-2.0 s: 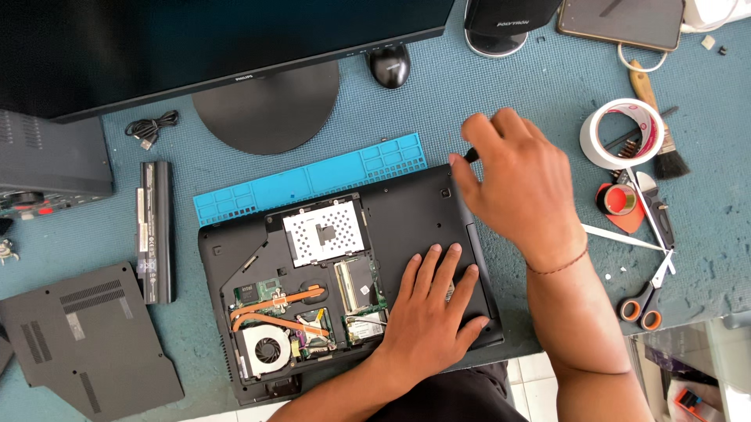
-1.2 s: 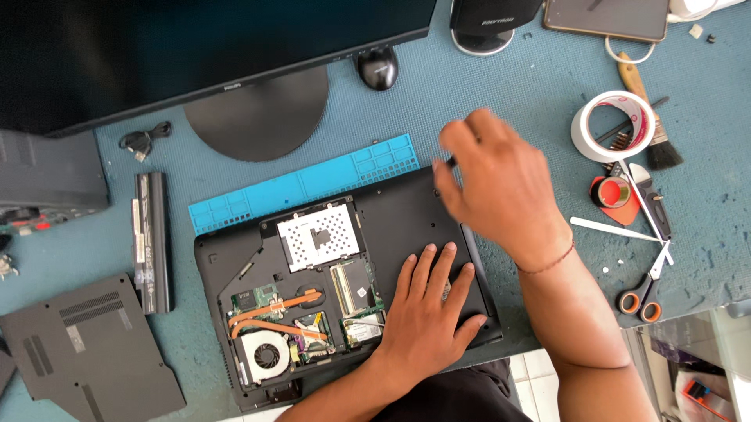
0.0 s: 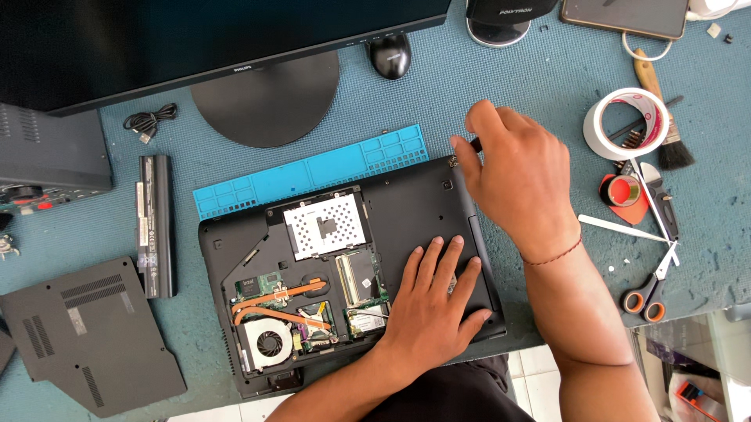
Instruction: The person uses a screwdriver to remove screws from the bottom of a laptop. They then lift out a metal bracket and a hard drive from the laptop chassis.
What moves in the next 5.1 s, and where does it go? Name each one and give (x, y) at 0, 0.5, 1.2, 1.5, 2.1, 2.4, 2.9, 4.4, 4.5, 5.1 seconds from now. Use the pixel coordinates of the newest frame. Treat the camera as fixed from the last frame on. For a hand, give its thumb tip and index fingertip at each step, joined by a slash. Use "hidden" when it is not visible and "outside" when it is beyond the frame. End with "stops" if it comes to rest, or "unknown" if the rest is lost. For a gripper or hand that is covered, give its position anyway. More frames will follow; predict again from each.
black and red screwdriver: (475, 145) (469, 145) (487, 152) (478, 221) (493, 217) (444, 256) (435, 254) (374, 189) stops
left hand: (487, 310)/(476, 262) (487, 313)/(476, 263) (486, 310)/(470, 262) (436, 279)/(429, 262) (412, 292)/(426, 293) (422, 292)/(419, 280) (410, 281)/(412, 273) (477, 315)/(441, 251) stops
right hand: (460, 139)/(481, 135) (449, 139)/(474, 133) (490, 152)/(490, 142) (472, 219)/(476, 209) (483, 213)/(505, 193) (438, 262)/(437, 256) (422, 260)/(426, 253) (395, 179)/(377, 182) (387, 178)/(376, 181) (391, 180)/(371, 181)

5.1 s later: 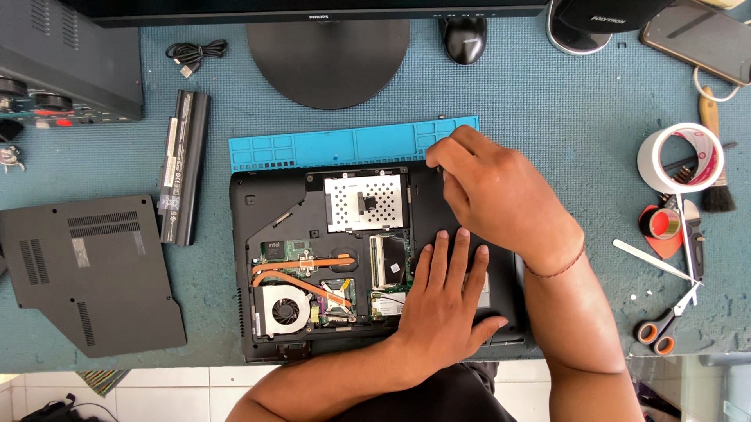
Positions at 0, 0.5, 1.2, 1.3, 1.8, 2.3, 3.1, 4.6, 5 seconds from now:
black and red screwdriver: (440, 171) (452, 161) (445, 166) (450, 163) (456, 157) (442, 169) (458, 156) hidden (458, 156)
right hand: (459, 167)/(439, 165) (454, 152)/(460, 163) (452, 156)/(456, 165) (453, 161)/(453, 160) (446, 153)/(458, 149) (458, 173)/(443, 159) (438, 151)/(460, 149) (450, 158)/(447, 165) (441, 148)/(468, 154)

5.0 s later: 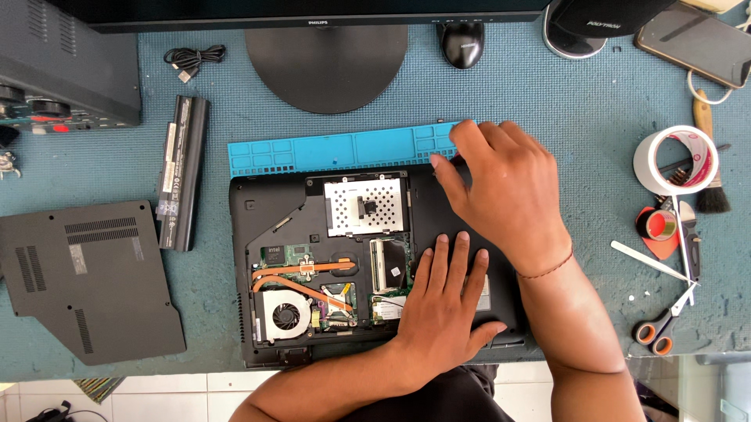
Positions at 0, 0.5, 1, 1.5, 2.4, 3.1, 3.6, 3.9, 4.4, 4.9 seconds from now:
black and red screwdriver: (458, 161) (448, 170) (438, 178) (439, 176) (440, 170) (441, 173) (442, 175) (442, 175) (448, 163) (458, 161)
right hand: (441, 152)/(468, 159) (439, 163)/(453, 167) (456, 172)/(442, 174) (445, 158)/(450, 166) (453, 166)/(445, 154) (441, 151)/(475, 172) (458, 176)/(444, 166) (450, 150)/(461, 167) (447, 148)/(467, 160) (439, 146)/(464, 149)

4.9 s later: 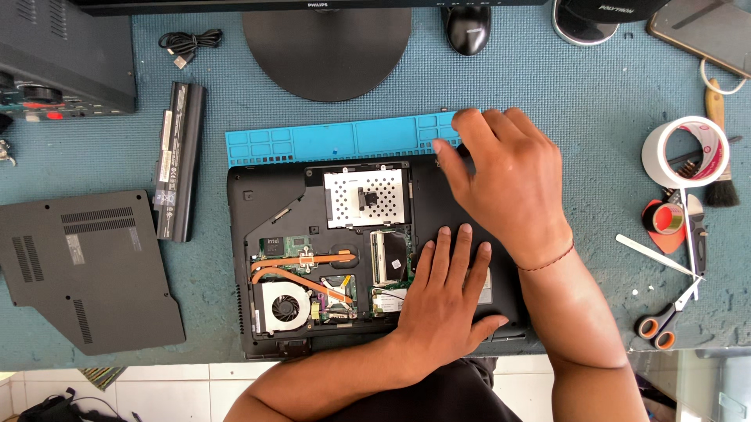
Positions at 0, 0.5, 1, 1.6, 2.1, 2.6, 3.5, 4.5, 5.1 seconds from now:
black and red screwdriver: (461, 151) (456, 156) (446, 166) (472, 146) (477, 142) (462, 153) (442, 165) (470, 152) (453, 167)
right hand: (442, 135)/(468, 138) (440, 146)/(452, 133) (461, 165)/(443, 151) (474, 148)/(466, 124) (479, 142)/(473, 116) (442, 142)/(470, 140) (454, 158)/(445, 154) (450, 140)/(474, 134) (471, 164)/(449, 157)

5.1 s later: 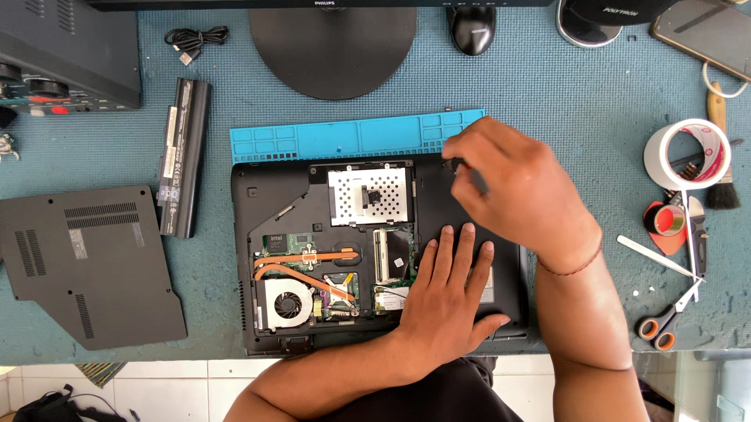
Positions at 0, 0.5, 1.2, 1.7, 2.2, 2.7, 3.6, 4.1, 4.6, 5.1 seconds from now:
black and red screwdriver: (458, 165) (507, 150) (467, 233) (425, 243) (423, 250) (425, 260) (349, 238) (282, 151) (281, 156) (220, 153)
left hand: (507, 318)/(488, 244) (507, 317)/(489, 245) (391, 281)/(389, 278) (394, 264)/(407, 244) (385, 268)/(396, 256) (385, 281)/(393, 273) (250, 230)/(254, 201) (226, 189)/(234, 166) (239, 208)/(238, 165) (242, 215)/(228, 165)
right hand: (475, 163)/(453, 155) (500, 143)/(517, 115) (471, 211)/(493, 211) (427, 237)/(446, 232) (435, 250)/(457, 244) (433, 258)/(454, 257) (351, 234)/(367, 224) (272, 141)/(278, 134) (267, 143)/(277, 136) (207, 141)/(217, 143)

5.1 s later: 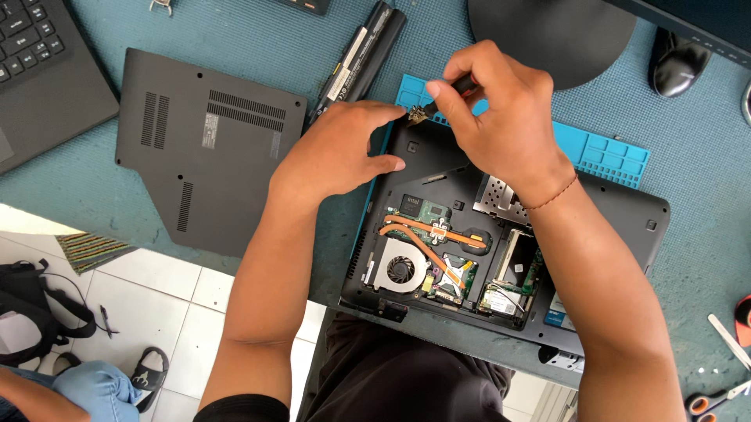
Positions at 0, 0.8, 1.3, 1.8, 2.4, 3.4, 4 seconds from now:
black and red screwdriver: (446, 97) (430, 101) (422, 105) (418, 114) (418, 110) (422, 102) (420, 104)
left hand: (402, 165)/(403, 109) (400, 163)/(400, 109) (400, 163)/(402, 113) (400, 164)/(401, 113) (400, 164)/(400, 113) (403, 167)/(398, 128) (403, 165)/(403, 120)
right hand: (436, 79)/(453, 86) (417, 104)/(445, 91) (413, 100)/(442, 96) (429, 119)/(412, 107) (423, 116)/(417, 110) (405, 101)/(434, 92) (405, 103)/(425, 93)

